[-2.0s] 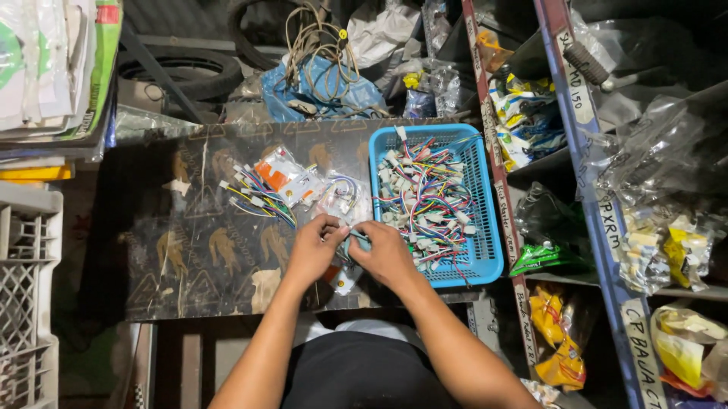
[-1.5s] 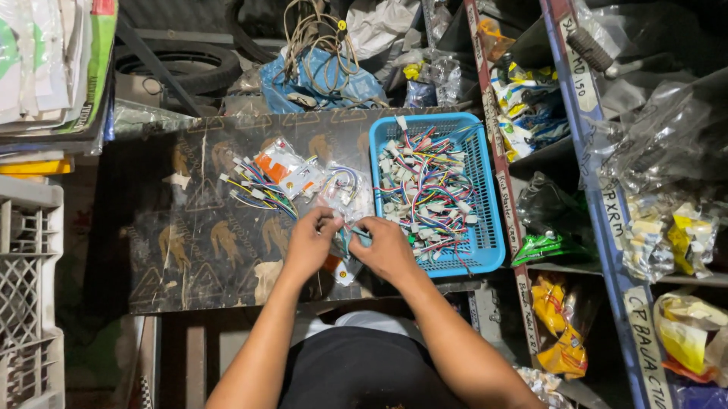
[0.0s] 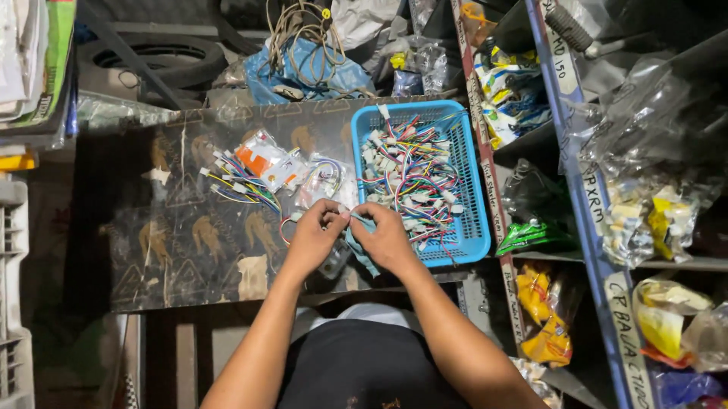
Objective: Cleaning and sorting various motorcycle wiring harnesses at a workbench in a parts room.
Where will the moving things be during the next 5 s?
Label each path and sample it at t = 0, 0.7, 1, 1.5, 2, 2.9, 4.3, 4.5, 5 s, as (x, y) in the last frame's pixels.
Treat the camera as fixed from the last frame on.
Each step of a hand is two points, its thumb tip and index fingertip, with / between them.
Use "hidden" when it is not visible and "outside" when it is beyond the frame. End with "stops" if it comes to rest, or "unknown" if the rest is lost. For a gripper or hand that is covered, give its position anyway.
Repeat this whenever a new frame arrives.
teal cleaning cloth: (361, 241) (368, 236) (364, 232) (355, 222) (349, 211) (366, 207) (327, 202) (336, 211) (314, 227)
multicolored wire harness with white connectors: (345, 216) (352, 211) (347, 207) (340, 195) (334, 184) (315, 181) (320, 194) (323, 205) (303, 215)
left hand: (346, 215)/(344, 212) (354, 214)/(351, 210) (348, 209)/(345, 206) (341, 201)/(337, 197) (333, 186)/(338, 183) (295, 161)/(301, 157) (322, 190)/(325, 179) (330, 203)/(332, 190) (299, 210)/(308, 204)
right hand: (351, 222)/(352, 216) (360, 219)/(359, 212) (355, 214)/(353, 207) (347, 204)/(347, 198) (343, 194)/(345, 194) (363, 183)/(358, 171) (337, 202)/(335, 184) (327, 215)/(333, 203) (311, 220)/(321, 228)

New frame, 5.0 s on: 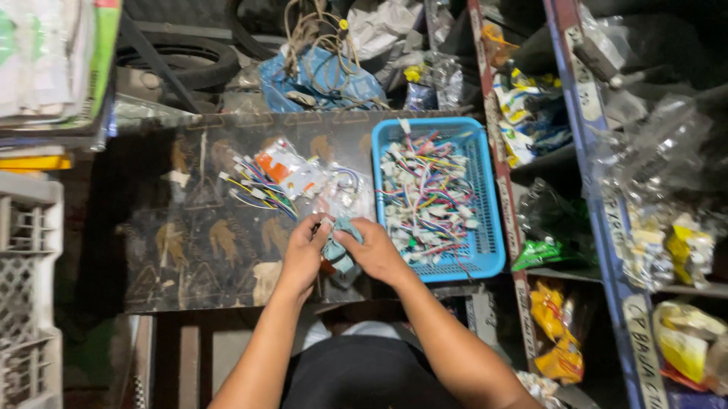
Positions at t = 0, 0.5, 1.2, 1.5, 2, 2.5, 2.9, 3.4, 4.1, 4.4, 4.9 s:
teal cleaning cloth: (340, 242) (309, 235) (290, 228) (285, 218) (311, 211) (383, 180) (384, 180) (347, 201) (437, 181) (376, 193) (348, 196)
multicolored wire harness with white connectors: (330, 229) (298, 219) (273, 215) (274, 205) (288, 182) (372, 171) (369, 187) (378, 196) (394, 176) (364, 164) (369, 160)
left hand: (326, 224)/(333, 218) (301, 218)/(304, 210) (274, 216)/(277, 207) (276, 204)/(279, 196) (271, 168)/(274, 166) (310, 192)/(320, 189) (302, 196)/(308, 197) (320, 220)/(324, 217) (304, 237)/(307, 234) (307, 238)/(305, 234) (309, 232)/(307, 227)
right hand: (337, 235)/(346, 243) (303, 231)/(309, 241) (284, 227)/(286, 207) (275, 216)/(280, 206) (306, 203)/(303, 199) (386, 170)/(388, 167) (378, 171)/(379, 166) (344, 207)/(341, 197) (418, 177)/(420, 183) (363, 192)/(372, 190) (345, 202)/(351, 186)

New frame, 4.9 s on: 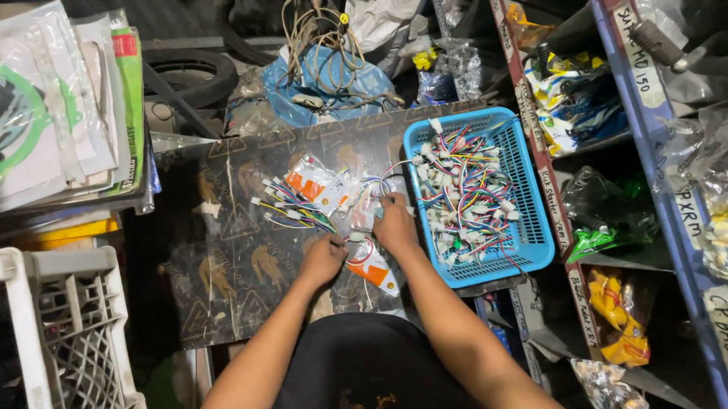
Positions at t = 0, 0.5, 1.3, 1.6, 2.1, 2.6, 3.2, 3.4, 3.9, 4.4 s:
teal cleaning cloth: (379, 211) (446, 183) (378, 217) (381, 219) (378, 219) (399, 224) (427, 235) (429, 243) (467, 230) (399, 249)
multicolored wire harness with white connectors: (395, 172) (443, 153) hidden hidden hidden hidden hidden hidden hidden hidden
red, white and blue wire harness: (359, 250) (356, 253) (359, 235) (359, 241) (355, 244) (361, 229) (364, 227) (372, 246) (433, 265) (417, 248)
left hand: (345, 253)/(341, 247) (343, 247)/(342, 244) (346, 219)/(354, 206) (348, 214)/(360, 201) (343, 210)/(323, 196) (310, 200)/(314, 185) (290, 215)/(298, 207) (298, 226)/(305, 215) (352, 241)/(357, 229) (383, 245)/(385, 239)
right hand: (377, 218)/(380, 200) (433, 177)/(430, 166) (368, 221)/(363, 210) (365, 220)/(362, 211) (361, 218)/(355, 213) (397, 198)/(401, 183) (440, 201)/(440, 199) (429, 213)/(429, 207) (475, 201)/(460, 199) (393, 260)/(391, 231)

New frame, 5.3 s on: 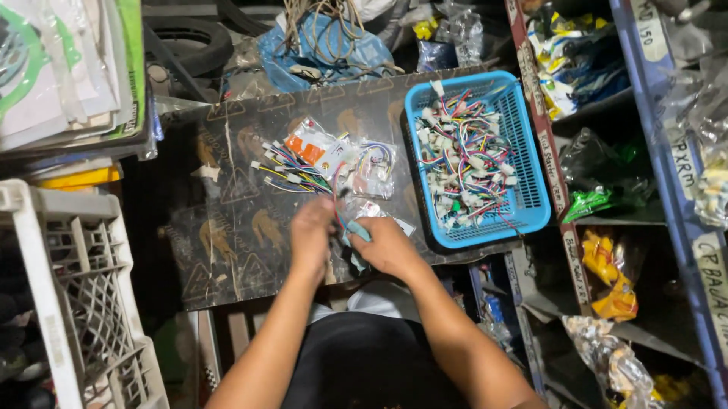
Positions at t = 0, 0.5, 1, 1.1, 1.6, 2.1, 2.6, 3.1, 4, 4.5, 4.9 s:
teal cleaning cloth: (356, 237) (402, 218) (443, 213) (444, 210) (437, 207) (436, 190) (432, 183) (438, 176) (427, 190) (424, 195) (424, 184)
red, white and blue wire harness: (338, 197) (384, 176) (432, 158) (434, 156) (431, 152) (435, 160) (421, 151) (430, 148) (407, 172) (404, 183) (398, 181)
left hand: (328, 200)/(328, 199) (384, 200)/(376, 197) (424, 184)/(417, 184) (426, 182)/(418, 183) (423, 181)/(418, 179) (417, 185)/(415, 182) (418, 184)/(416, 178) (400, 162)/(400, 162) (405, 176)/(407, 180) (405, 179)/(405, 183) (403, 182)/(402, 183)
right hand: (354, 239)/(353, 240) (399, 219)/(400, 222) (433, 202)/(438, 207) (434, 199)/(439, 206) (429, 196)/(432, 201) (431, 168)/(427, 174) (422, 169)/(419, 169) (428, 158)/(427, 163) (412, 189)/(413, 187) (411, 197)/(410, 190) (417, 178)/(417, 162)

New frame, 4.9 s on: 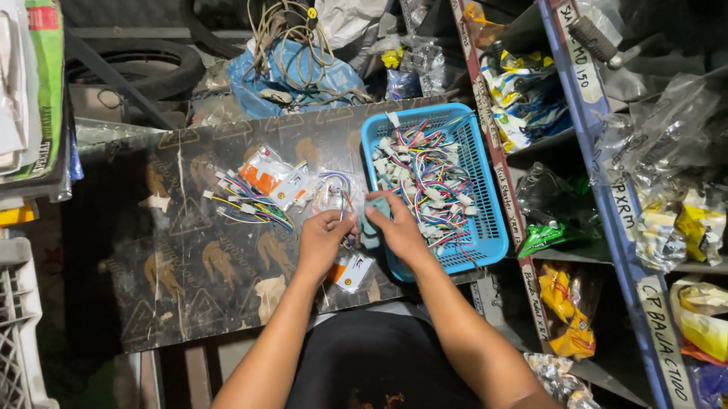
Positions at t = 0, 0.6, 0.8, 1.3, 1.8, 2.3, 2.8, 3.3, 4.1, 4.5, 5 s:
teal cleaning cloth: (374, 220) (376, 219) (396, 214) (465, 196) (391, 222) (336, 271) (298, 247) (294, 249) (334, 263) (331, 276) (324, 277)
red, white and blue wire harness: (346, 218) (354, 225) (356, 214) (432, 199) stops
red, white and blue wire harness: hidden hidden hidden hidden hidden hidden (257, 212) (278, 213) (301, 231) (299, 249) (329, 260)
left hand: (353, 217)/(354, 218) (359, 220)/(360, 219) (347, 211)/(353, 216) (351, 223)/(358, 222) (311, 253)/(306, 250) (281, 273)/(281, 267) (255, 228)/(254, 223) (265, 217)/(255, 210) (279, 251)/(287, 258) (281, 274)/(292, 278) (303, 284)/(312, 290)
right hand: (366, 214)/(367, 198) (362, 225)/(367, 211) (387, 216)/(394, 200) (448, 195)/(464, 183) (379, 216)/(384, 203) (329, 267)/(321, 255) (294, 236)/(296, 227) (294, 240)/(294, 233) (333, 250)/(331, 241) (332, 266)/(327, 256) (320, 278)/(319, 257)

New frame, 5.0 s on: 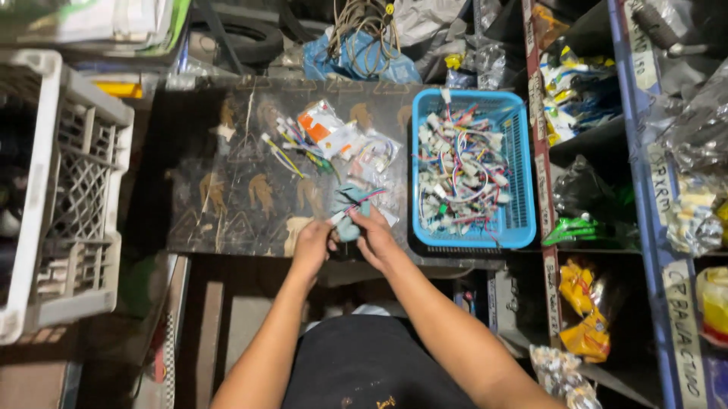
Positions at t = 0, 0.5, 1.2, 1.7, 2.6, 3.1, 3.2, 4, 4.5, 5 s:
teal cleaning cloth: (349, 214) (362, 252) (418, 203) (441, 184) (481, 168) (460, 174) (458, 172) (453, 179) (448, 179) (485, 166)
red, white and blue wire harness: (357, 204) (361, 238) (402, 193) (434, 165) (461, 160) (449, 167) (448, 167) (443, 170) (439, 176) (466, 176)
left hand: (327, 224)/(334, 233) (349, 253)/(353, 267) (392, 214)/(396, 221) (428, 205)/(427, 210) (465, 176)/(463, 183) (451, 188)/(450, 195) (453, 188)/(449, 198) (441, 195)/(437, 203) (439, 189)/(437, 192) (461, 196)/(461, 197)
right hand: (346, 211)/(350, 196) (365, 239)/(364, 235) (424, 210)/(424, 183) (427, 184)/(432, 199) (478, 155)/(481, 172) (458, 172)/(454, 175) (457, 173)/(452, 174) (447, 180)/(444, 184) (443, 183)/(444, 193) (479, 172)/(477, 178)

